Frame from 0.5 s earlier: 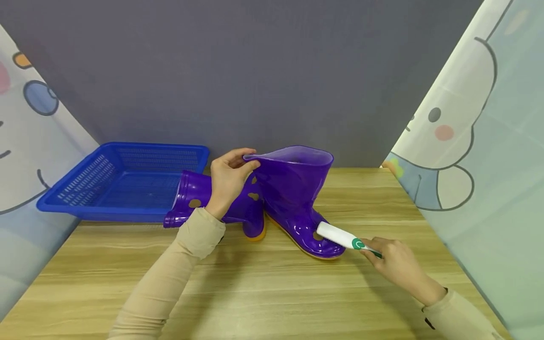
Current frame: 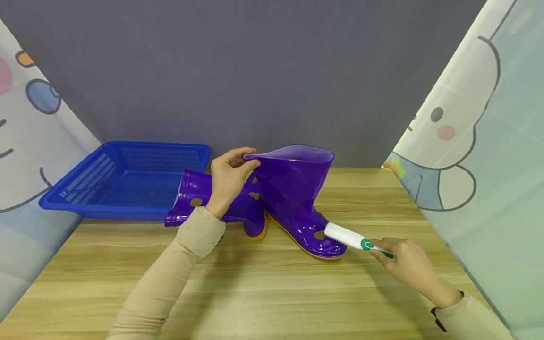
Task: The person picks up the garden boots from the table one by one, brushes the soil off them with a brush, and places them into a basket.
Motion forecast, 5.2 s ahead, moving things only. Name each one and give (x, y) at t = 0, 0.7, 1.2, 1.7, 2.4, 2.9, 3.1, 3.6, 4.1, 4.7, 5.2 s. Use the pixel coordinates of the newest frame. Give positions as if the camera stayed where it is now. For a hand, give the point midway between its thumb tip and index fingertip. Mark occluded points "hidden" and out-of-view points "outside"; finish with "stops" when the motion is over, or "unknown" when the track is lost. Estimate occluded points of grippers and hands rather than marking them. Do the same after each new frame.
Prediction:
white and green brush: (355, 241) (342, 238) (349, 242) (353, 239) (348, 241) (352, 243) (354, 243) (351, 235) (348, 239) (359, 244) (357, 233)
right hand: (374, 255) (359, 250) (367, 255) (372, 251) (367, 255) (370, 255) (373, 255) (370, 245) (367, 251) (379, 256) (377, 248)

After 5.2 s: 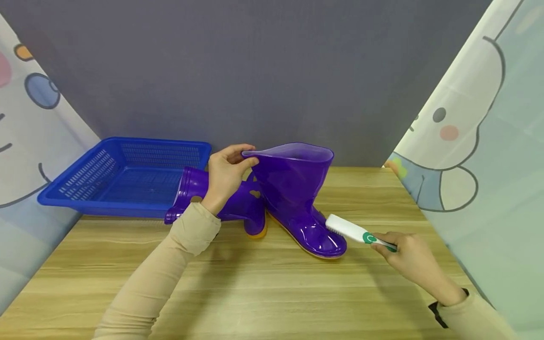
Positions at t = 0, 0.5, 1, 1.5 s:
white and green brush: (358, 233) (369, 243) (367, 228) (373, 238)
right hand: (378, 248) (388, 257) (386, 242) (389, 250)

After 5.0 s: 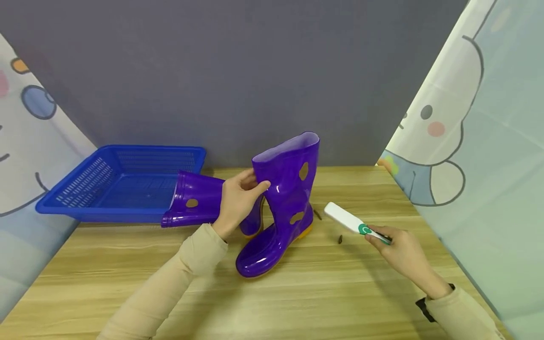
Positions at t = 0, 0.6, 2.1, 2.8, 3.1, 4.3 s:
white and green brush: (355, 224) (346, 187) (319, 186) (310, 180) stops
right hand: (371, 236) (359, 203) (332, 200) (322, 193) (323, 194) (326, 195)

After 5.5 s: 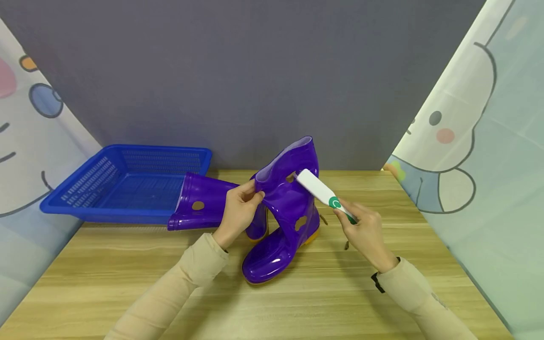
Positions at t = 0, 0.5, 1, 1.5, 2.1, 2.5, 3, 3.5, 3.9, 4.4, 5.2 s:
white and green brush: (326, 195) (330, 190) (318, 190) (318, 194) (324, 198) (330, 193) (322, 197) (324, 202) (334, 202) (318, 193) (332, 203)
right hand: (339, 209) (343, 205) (332, 203) (332, 208) (338, 212) (344, 208) (336, 210) (338, 215) (349, 216) (332, 207) (347, 217)

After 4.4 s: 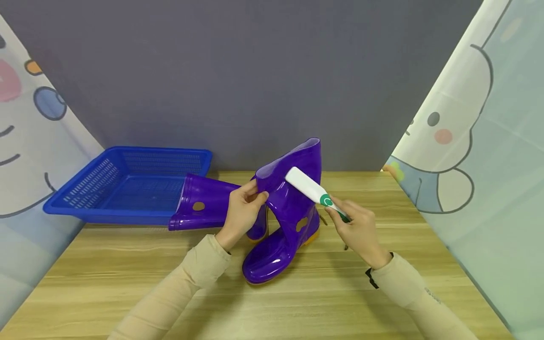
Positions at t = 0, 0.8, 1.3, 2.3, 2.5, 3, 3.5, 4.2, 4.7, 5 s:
white and green brush: (317, 194) (332, 204) (345, 207) (345, 210) (351, 210) (334, 217) (326, 226) (333, 232) (334, 235) (338, 235)
right hand: (332, 208) (346, 217) (360, 221) (361, 224) (367, 225) (349, 233) (341, 242) (347, 246) (350, 251) (354, 251)

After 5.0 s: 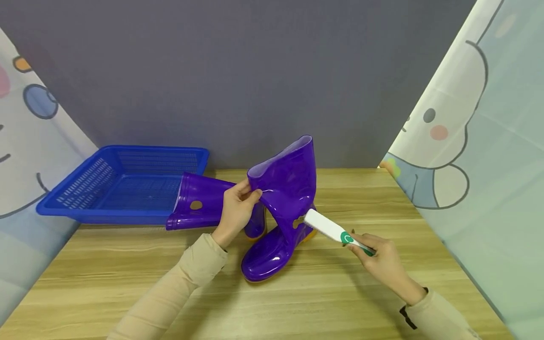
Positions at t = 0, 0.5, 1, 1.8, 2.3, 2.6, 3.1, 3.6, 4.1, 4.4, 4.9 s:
white and green brush: (337, 232) (325, 226) (329, 231) (332, 233) (334, 235) (335, 231) (334, 223) (323, 229) (329, 234) (334, 237) (342, 231)
right hand: (353, 247) (340, 241) (344, 245) (346, 247) (348, 247) (350, 247) (347, 238) (338, 243) (346, 250) (350, 251) (358, 246)

